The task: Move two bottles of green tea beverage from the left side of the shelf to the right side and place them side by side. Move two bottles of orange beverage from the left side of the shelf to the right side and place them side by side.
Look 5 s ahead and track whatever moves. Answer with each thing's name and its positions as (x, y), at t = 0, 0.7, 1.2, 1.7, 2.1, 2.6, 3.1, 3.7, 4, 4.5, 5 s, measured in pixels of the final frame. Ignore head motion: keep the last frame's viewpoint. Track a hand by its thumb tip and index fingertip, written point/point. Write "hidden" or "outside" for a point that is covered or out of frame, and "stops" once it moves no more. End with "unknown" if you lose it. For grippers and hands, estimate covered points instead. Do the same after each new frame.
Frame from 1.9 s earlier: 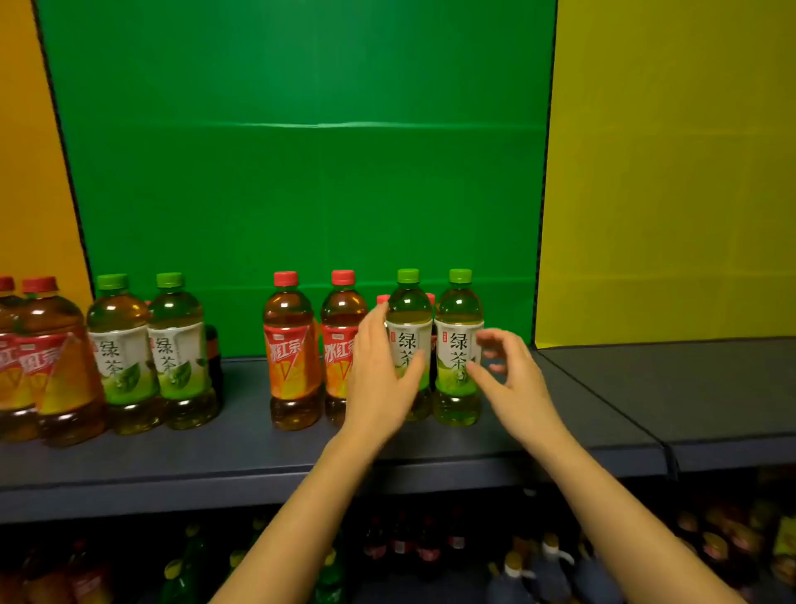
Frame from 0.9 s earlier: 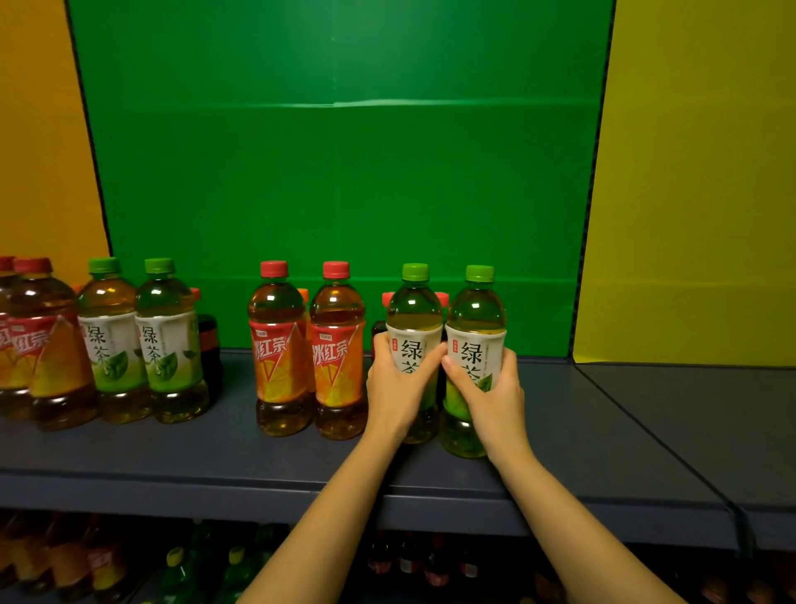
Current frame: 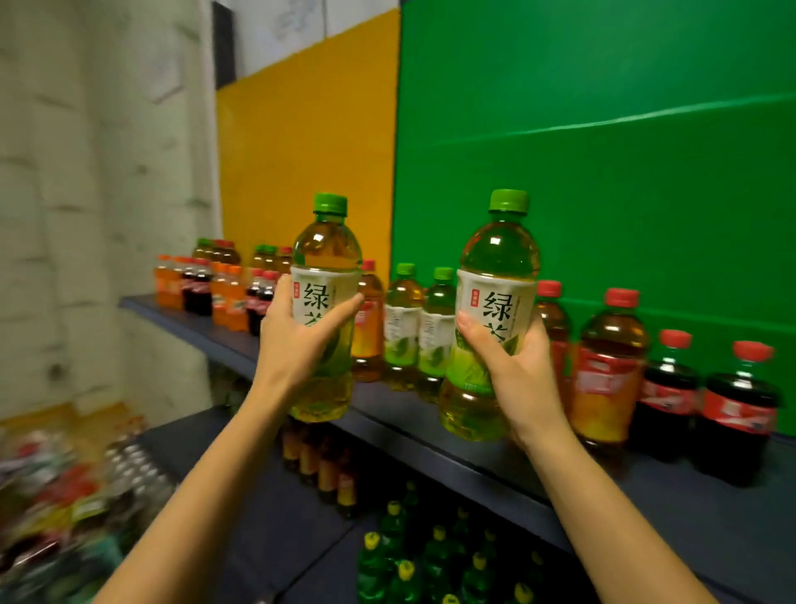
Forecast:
green tea bottle: (326, 311) (51, 312) (94, 293) (141, 273) (154, 269) (145, 269) (144, 271) (136, 267) (145, 265) (173, 271) (176, 270)
green tea bottle: (493, 318) (220, 307) (199, 292) (201, 273) (184, 264) (182, 271) (209, 280) (221, 282) stops
left hand: (360, 299)/(334, 276) (74, 303)/(59, 291) (112, 285)/(98, 274) (150, 267)/(145, 255) (158, 264)/(155, 252) (144, 263)/(150, 254) (140, 266)/(147, 257) (141, 263)/(134, 252) (149, 260)/(138, 251) (170, 266)/(168, 259) (152, 275)/(151, 258)
right hand: (455, 322)/(482, 292) (188, 304)/(229, 283) (178, 292)/(204, 279) (179, 274)/(207, 259) (164, 265)/(190, 254) (166, 270)/(185, 261) (195, 279)/(210, 273) (201, 286)/(228, 272) (191, 294)/(213, 278) (159, 280)/(161, 265) (164, 267)/(177, 250)

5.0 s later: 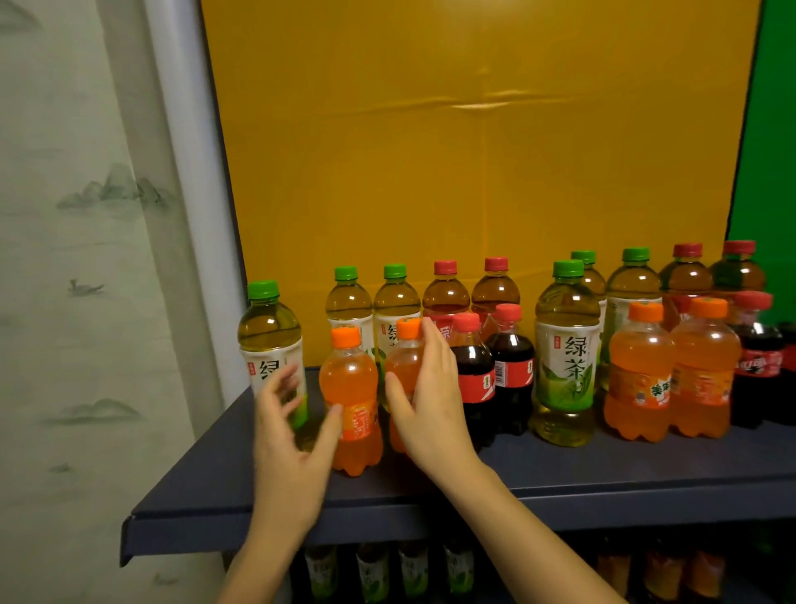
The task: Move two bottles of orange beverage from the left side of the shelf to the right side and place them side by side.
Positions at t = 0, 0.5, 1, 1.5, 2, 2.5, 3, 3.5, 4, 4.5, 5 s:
small orange soda bottle: (351, 401) (344, 401) (336, 415) (651, 393) outside outside outside outside outside outside outside
small orange soda bottle: (403, 380) (399, 383) (399, 400) outside outside outside outside outside outside outside outside
left hand: (341, 407)/(298, 357) (380, 415)/(349, 381) (375, 424)/(329, 368) (720, 407)/(644, 356) outside outside outside outside outside outside outside
right hand: (388, 368)/(423, 309) (374, 393)/(412, 326) (374, 415)/(404, 371) outside outside outside outside outside outside outside outside

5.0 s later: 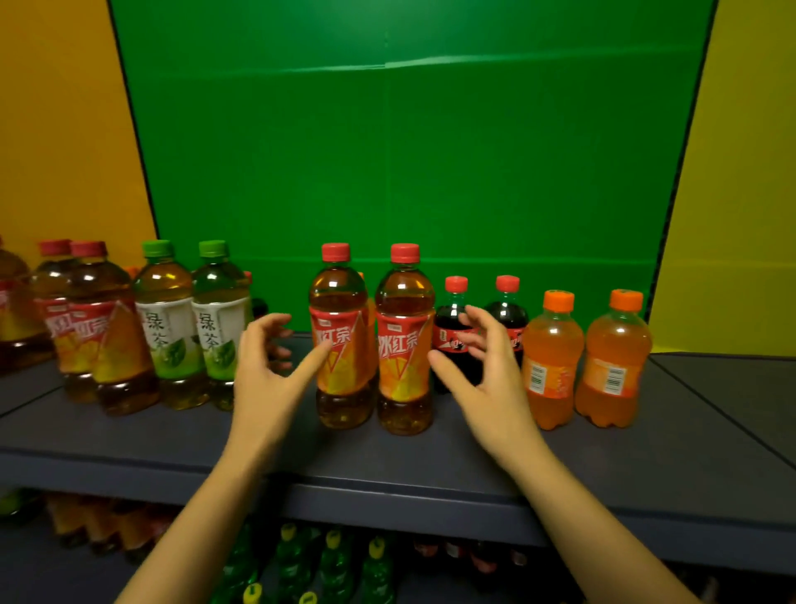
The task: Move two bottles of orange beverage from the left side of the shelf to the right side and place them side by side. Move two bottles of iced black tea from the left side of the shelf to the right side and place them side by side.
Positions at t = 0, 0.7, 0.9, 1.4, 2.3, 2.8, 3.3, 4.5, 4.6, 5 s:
iced black tea bottle: (340, 336) (328, 342) (282, 356) outside outside outside outside outside stops
iced black tea bottle: (404, 339) (410, 347) (392, 358) (129, 399) outside (30, 301) (26, 281) (39, 285) stops
left hand: (335, 342)/(299, 314) (360, 365)/(335, 327) (316, 372)/(287, 339) outside outside outside outside outside outside outside
right hand: (428, 354)/(457, 304) (366, 377)/(408, 332) (344, 390)/(380, 341) (32, 462)/(110, 386) outside outside/(44, 290) outside/(37, 302) outside outside outside

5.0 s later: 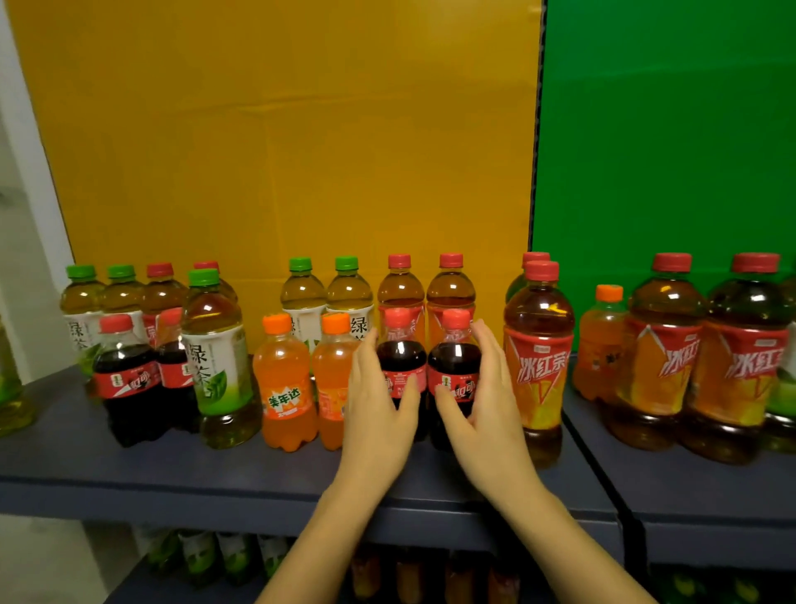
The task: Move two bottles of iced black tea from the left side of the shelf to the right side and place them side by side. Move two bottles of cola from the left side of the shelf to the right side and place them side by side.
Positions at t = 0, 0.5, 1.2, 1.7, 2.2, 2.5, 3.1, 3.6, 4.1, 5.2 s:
small cola bottle: (400, 374) (403, 372) (391, 398) (398, 412) (725, 450) outside outside outside outside outside
small cola bottle: (454, 376) (455, 377) (455, 406) (554, 436) outside outside outside outside outside outside
left hand: (418, 373)/(389, 320) (424, 370)/(387, 318) (420, 396)/(381, 353) (432, 403)/(393, 361) (783, 424)/(704, 382) outside outside outside outside outside
right hand: (436, 380)/(470, 315) (417, 402)/(476, 346) (418, 433)/(467, 370) (513, 454)/(563, 386) outside outside outside outside outside outside

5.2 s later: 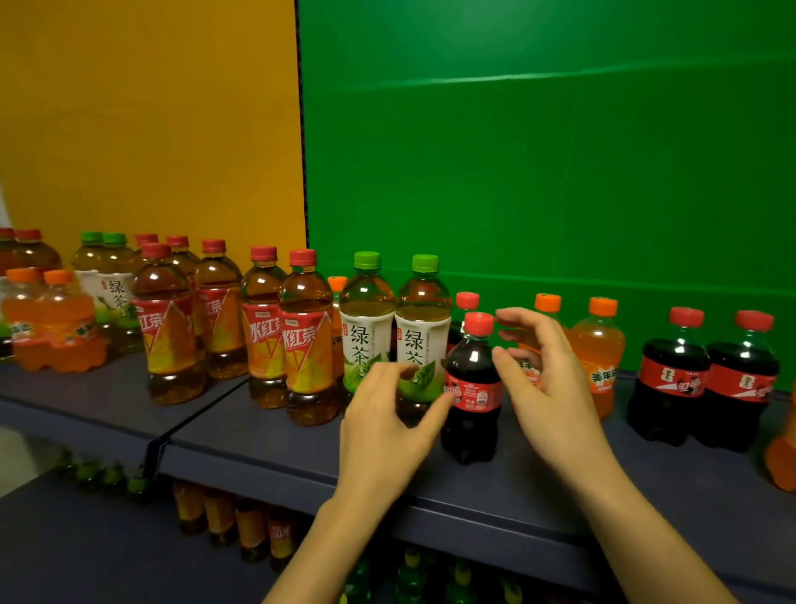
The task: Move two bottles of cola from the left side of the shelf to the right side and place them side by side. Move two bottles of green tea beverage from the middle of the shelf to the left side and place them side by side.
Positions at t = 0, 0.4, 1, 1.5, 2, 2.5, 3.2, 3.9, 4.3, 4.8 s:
green tea bottle: (367, 334) (367, 334) (364, 338) (350, 350) (354, 355) (277, 364) outside outside outside outside
green tea bottle: (422, 339) (422, 339) (415, 345) (410, 353) (415, 358) (387, 370) (33, 352) outside outside outside
left hand: (455, 396)/(427, 365) (381, 313)/(343, 265) (391, 320)/(354, 269) (380, 327)/(340, 278) (387, 376)/(354, 347) (319, 378)/(290, 351) outside outside outside outside
right hand: (490, 344)/(490, 310) (406, 301)/(434, 254) (394, 306)/(441, 261) (385, 310)/(431, 273) (375, 364)/(426, 331) (348, 386)/(391, 346) outside/(40, 341) outside outside outside

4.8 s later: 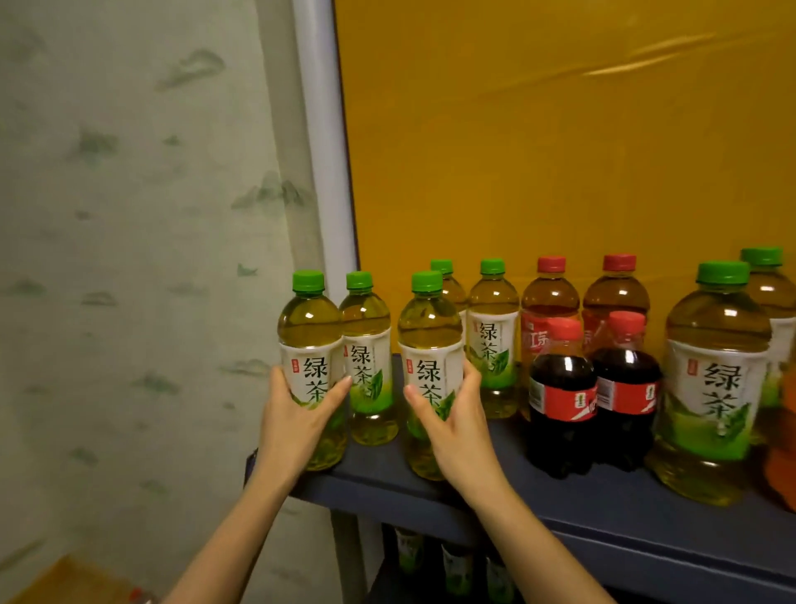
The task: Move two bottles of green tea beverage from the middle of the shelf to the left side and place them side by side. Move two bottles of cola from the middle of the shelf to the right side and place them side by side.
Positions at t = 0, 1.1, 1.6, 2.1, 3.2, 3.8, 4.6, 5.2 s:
green tea bottle: (312, 370) (308, 355) (328, 365) (328, 365) (328, 365) hidden hidden hidden
green tea bottle: (432, 375) (420, 359) (423, 360) (423, 360) (423, 360) hidden hidden hidden
small cola bottle: (562, 397) (562, 397) (562, 397) (544, 396) (626, 449) hidden hidden hidden
small cola bottle: (624, 390) (624, 390) (624, 390) (602, 388) outside hidden hidden hidden
left hand: (349, 380)/(311, 360) (335, 363)/(298, 331) (559, 432)/(507, 354) (582, 433)/(539, 370) (696, 498)/(654, 412) unknown
right hand: (404, 386)/(446, 343) (406, 382)/(453, 336) (615, 387)/(625, 338) (589, 385)/(622, 324) outside unknown

